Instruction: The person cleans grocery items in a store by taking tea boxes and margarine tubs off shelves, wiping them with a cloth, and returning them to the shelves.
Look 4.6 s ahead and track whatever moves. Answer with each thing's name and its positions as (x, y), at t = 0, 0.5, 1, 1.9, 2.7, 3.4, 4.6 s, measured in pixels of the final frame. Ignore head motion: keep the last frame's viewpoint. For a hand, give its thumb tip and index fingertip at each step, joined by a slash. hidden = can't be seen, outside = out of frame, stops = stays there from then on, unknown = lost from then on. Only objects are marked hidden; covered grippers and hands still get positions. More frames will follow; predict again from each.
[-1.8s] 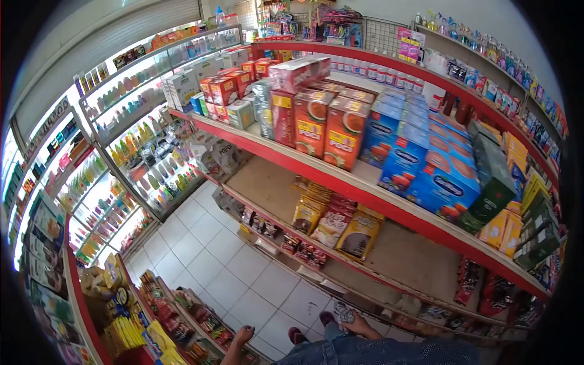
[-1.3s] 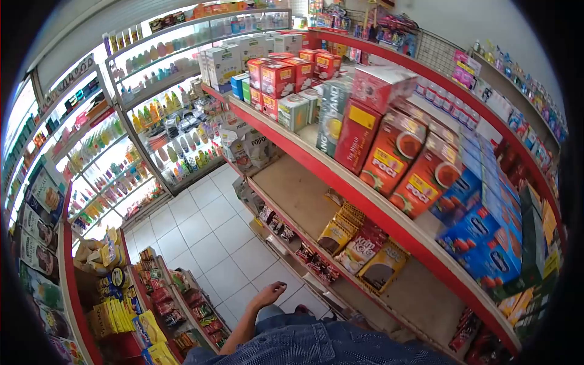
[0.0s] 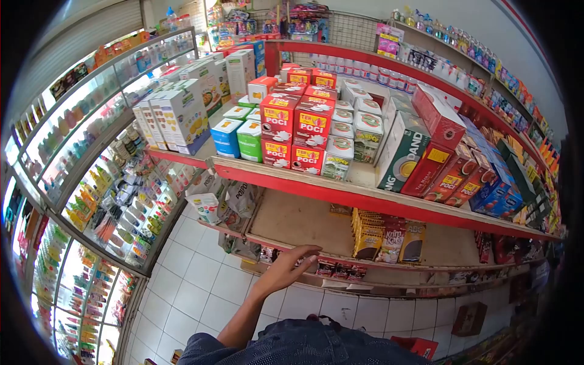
blue and grey striped cloth: hidden (353, 318) (357, 315) (373, 270) (333, 258) (303, 289) (287, 309)
green and white Dandang tea box: (402, 153) (402, 153) (402, 153) (331, 240) (320, 302) (298, 255) (293, 275)
left hand: (314, 259)/(317, 249) (295, 251)/(299, 243) (391, 206)/(399, 157) (313, 219)/(319, 196) (312, 270)/(316, 264) (286, 260)/(303, 254) (280, 273)/(301, 275)
right hand: (350, 326)/(361, 322) (351, 311)/(363, 305) (353, 322)/(362, 319) (372, 278)/(379, 268) (331, 285)/(333, 262) (314, 313)/(312, 288) (297, 322)/(296, 302)

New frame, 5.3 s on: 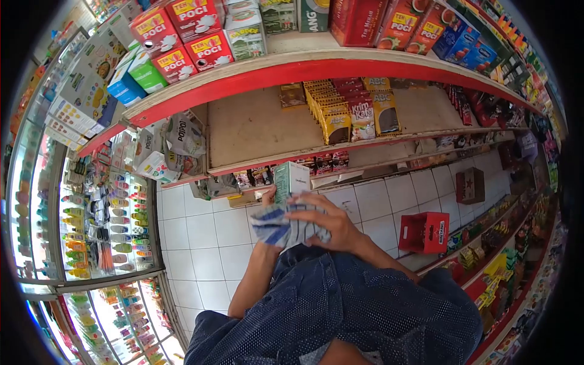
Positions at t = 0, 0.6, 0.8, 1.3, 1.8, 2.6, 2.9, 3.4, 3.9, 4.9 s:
blue and grey striped cloth: (287, 225) (293, 182) (331, 166) (328, 183) (336, 187) (355, 185) (343, 204) (355, 193) (349, 204) (340, 210)
green and white Dandang tea box: (292, 186) (296, 225) (289, 214) (312, 220) (286, 206) (292, 21) (320, 4) (317, 1) (322, 4) (316, 5)
left hand: (268, 191)/(293, 187) (271, 201)/(289, 196) (272, 199)/(300, 185) (308, 209)/(308, 194) (276, 202)/(274, 188) (315, 34)/outside outside outside outside (318, 20)/outside
right hand: (305, 230)/(295, 207) (307, 202)/(299, 184) (329, 181)/(334, 160) (333, 201)/(338, 178) (345, 202)/(339, 180) (359, 187)/(354, 175) (345, 204)/(345, 193) (354, 196)/(358, 184) (346, 207)/(352, 193) (339, 216)/(344, 199)

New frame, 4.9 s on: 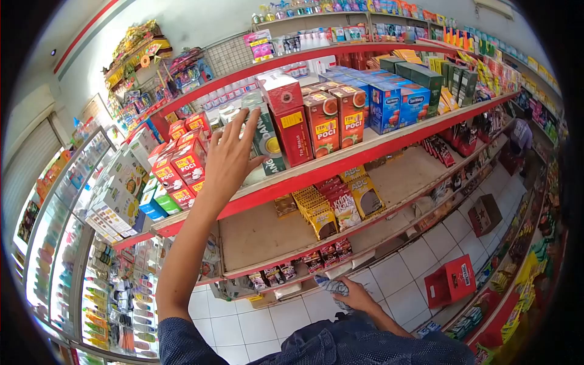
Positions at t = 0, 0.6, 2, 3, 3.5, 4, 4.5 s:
blue and grey striped cloth: (334, 290) (337, 281) (392, 214) (380, 219) (371, 209) (379, 206) (371, 234)
green and white Dandang tea box: (266, 139) hidden (255, 145) stops
orange Teh Poci tea box: (350, 117) (350, 117) (350, 247) (366, 256) (364, 250) (365, 252) (352, 250)
left hand: (264, 157)/(259, 109) (327, 125)/(333, 83) (331, 236)/(341, 226) (357, 231)/(369, 235) (353, 230)/(364, 234) (351, 233)/(358, 233) (339, 239)/(353, 233)
right hand: (333, 295)/(337, 281) (343, 289)/(341, 273) (398, 220)/(395, 204) (389, 229)/(384, 213) (378, 220)/(376, 206) (380, 208)/(380, 197) (380, 245)/(379, 228)

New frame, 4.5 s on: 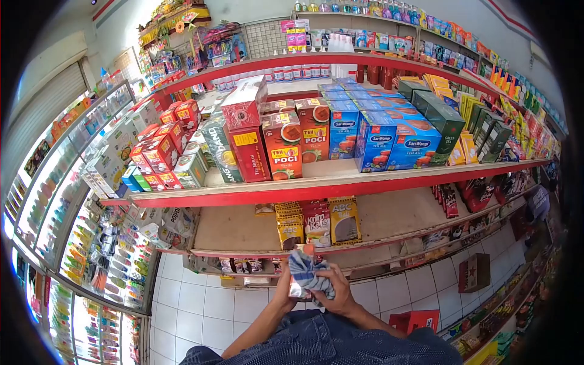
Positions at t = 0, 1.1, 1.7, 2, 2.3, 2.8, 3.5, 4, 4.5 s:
blue and grey striped cloth: (310, 273) (320, 265) (337, 252) (331, 264) (337, 259) (338, 264) (377, 259) (362, 271) (363, 270)
orange Teh Poci tea box: (301, 274) (304, 268) (319, 287) (310, 269) (308, 267) (316, 271) (354, 143) (342, 151) (343, 144)
left hand: (285, 261)/(305, 259) (295, 261)/(305, 259) (316, 277)/(315, 271) (297, 257)/(299, 246) (290, 257)/(307, 255) (314, 265)/(295, 237) (334, 132)/(335, 93) (328, 139)/(328, 106) (323, 139)/(325, 103)
right hand: (315, 287)/(320, 270) (319, 272)/(325, 260) (335, 261)/(341, 249) (324, 273)/(329, 261) (336, 262)/(337, 252) (327, 286)/(334, 259) (368, 276)/(379, 256) (355, 286)/(366, 265) (359, 285)/(367, 266)

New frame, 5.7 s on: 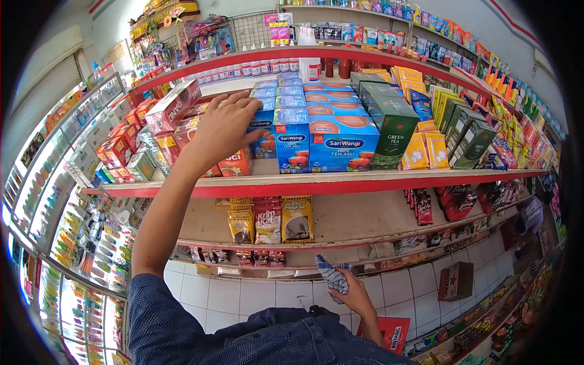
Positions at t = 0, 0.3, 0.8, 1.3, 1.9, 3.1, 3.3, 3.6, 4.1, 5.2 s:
blue and grey striped cloth: (333, 276) (333, 277) (335, 280) (338, 270) (269, 293) (247, 308) (238, 295) (231, 280) (248, 287) (233, 288)
blue SariWangi tea box: (263, 130) (262, 128) (252, 94) (176, 150) (288, 310) (267, 291) (258, 294) (249, 293) (250, 294) (258, 294)
left hand: (262, 132)/(258, 102) (258, 126)/(262, 94) (247, 88)/(251, 57) (126, 155)/(117, 130) (265, 271)/(285, 271) (249, 297)/(268, 293) (236, 285)/(254, 284) (231, 279)/(247, 283) (241, 277)/(252, 284) (233, 277)/(253, 274)
right hand: (330, 291)/(338, 271) (331, 292)/(339, 270) (333, 294)/(340, 273) (335, 286)/(343, 265) (276, 304)/(269, 284) (257, 317)/(250, 300) (246, 312)/(240, 293) (235, 295)/(237, 279) (246, 302)/(257, 289) (241, 302)/(241, 282)

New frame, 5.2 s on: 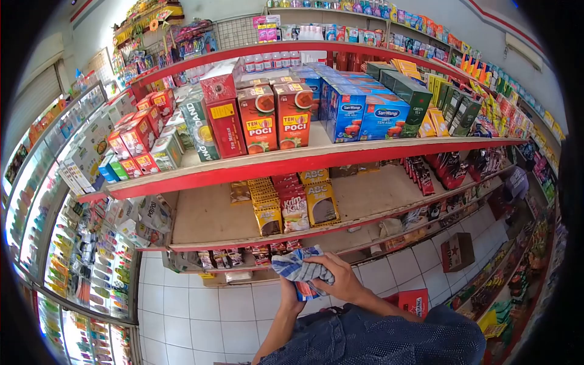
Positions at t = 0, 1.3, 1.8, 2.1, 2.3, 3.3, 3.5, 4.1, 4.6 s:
blue and grey striped cloth: (301, 267) (337, 241) (336, 250) (337, 226) (330, 254) (373, 235) stops
blue SariWangi tea box: (308, 278) (319, 257) (318, 263) (320, 265) (310, 249) (344, 54) (329, 63) (323, 92) (321, 116)
left hand: (283, 264)/(302, 257) (299, 245)/(312, 240) (302, 239)/(312, 235) (295, 243)/(312, 241) (275, 237)/(297, 223) (357, 25)/outside (335, 51)/(323, 16) (336, 84)/(322, 55) (333, 110)/(319, 86)
right hand: (313, 281)/(310, 259) (336, 258)/(340, 237) (333, 270)/(340, 247) (337, 243)/(337, 230) (335, 252)/(326, 247) (366, 248)/(377, 233) stops

